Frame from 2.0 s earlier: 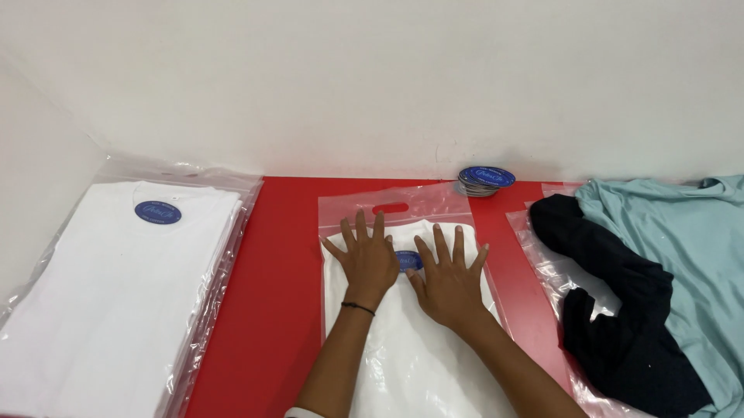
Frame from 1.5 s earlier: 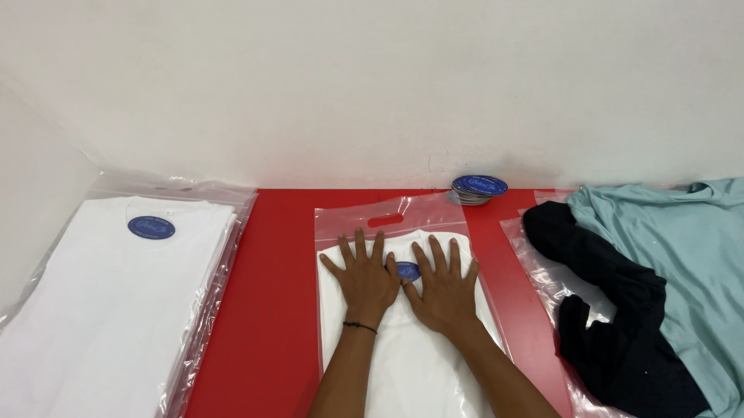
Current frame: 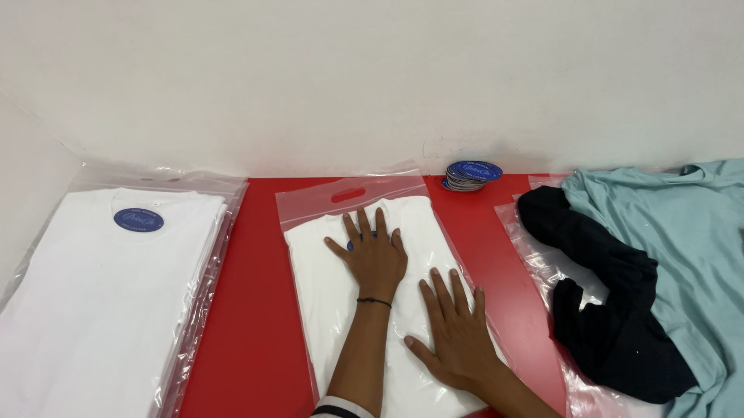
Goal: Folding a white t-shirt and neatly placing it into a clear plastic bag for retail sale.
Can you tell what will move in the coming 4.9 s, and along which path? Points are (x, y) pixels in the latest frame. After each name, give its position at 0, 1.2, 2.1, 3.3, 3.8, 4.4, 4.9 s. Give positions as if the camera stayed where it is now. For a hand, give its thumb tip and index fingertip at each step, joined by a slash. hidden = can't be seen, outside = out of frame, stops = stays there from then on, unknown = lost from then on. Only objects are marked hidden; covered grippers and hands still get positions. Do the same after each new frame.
left hand: (395, 232)/(378, 210) (355, 228)/(333, 217) stops
right hand: (407, 337)/(423, 282) (386, 230)/(388, 204) (384, 227)/(379, 202) (383, 226)/(383, 201) (383, 225)/(385, 198) (384, 222)/(396, 199) (383, 221)/(403, 197)

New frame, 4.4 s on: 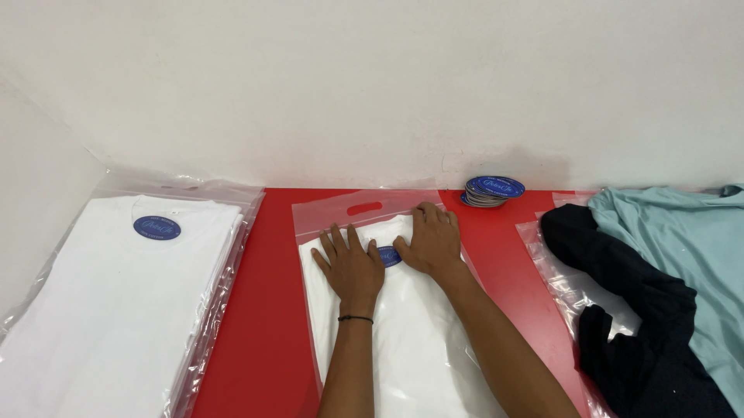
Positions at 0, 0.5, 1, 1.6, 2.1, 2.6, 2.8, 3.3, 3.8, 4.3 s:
white t-shirt in clear plastic bag: (395, 311) (395, 311) (393, 309) (389, 309) (371, 322) (369, 322) (364, 324) (310, 316) (221, 335) (169, 298)
left hand: (371, 241)/(349, 228) (372, 241)/(349, 228) (371, 243)/(331, 234) (371, 240)/(333, 228) (351, 231)/(340, 212) (298, 275)/(276, 286) (295, 277)/(283, 295) (245, 250)/(232, 255) (149, 276)/(139, 290) (87, 230)/(60, 228)
right hand: (401, 237)/(414, 212) (399, 236)/(421, 211) (403, 235)/(422, 210) (404, 236)/(424, 212) (429, 281)/(440, 242) (457, 327)/(475, 334) (450, 327)/(463, 333) (397, 307)/(407, 315) (300, 311)/(305, 315) (266, 353)/(261, 308)

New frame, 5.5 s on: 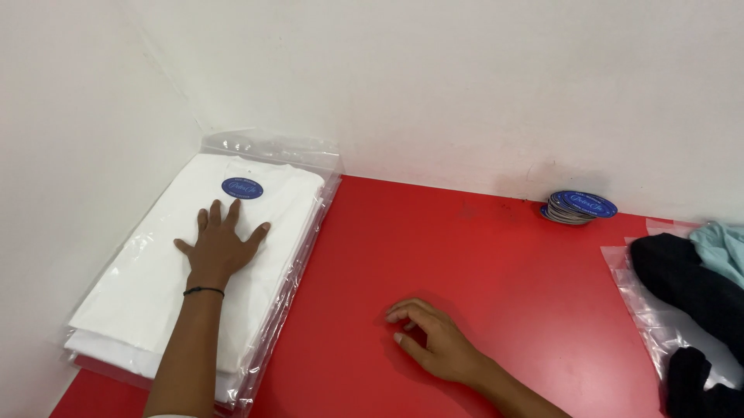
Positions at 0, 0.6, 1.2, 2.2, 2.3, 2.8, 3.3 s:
white t-shirt in clear plastic bag: (209, 253) (653, 228) stops
black garment: (700, 308) (700, 308) (700, 308) outside outside outside outside
left hand: (267, 225)/(236, 202) (373, 204)/(361, 190) (615, 279)/(620, 256) (695, 327)/(692, 304) (699, 328)/(697, 305) (685, 309)/(675, 305) (506, 258)/(499, 259)
right hand: (398, 335)/(389, 324) (501, 347)/(492, 318) outside outside outside (712, 228)/(718, 229) (589, 179)/(584, 183)

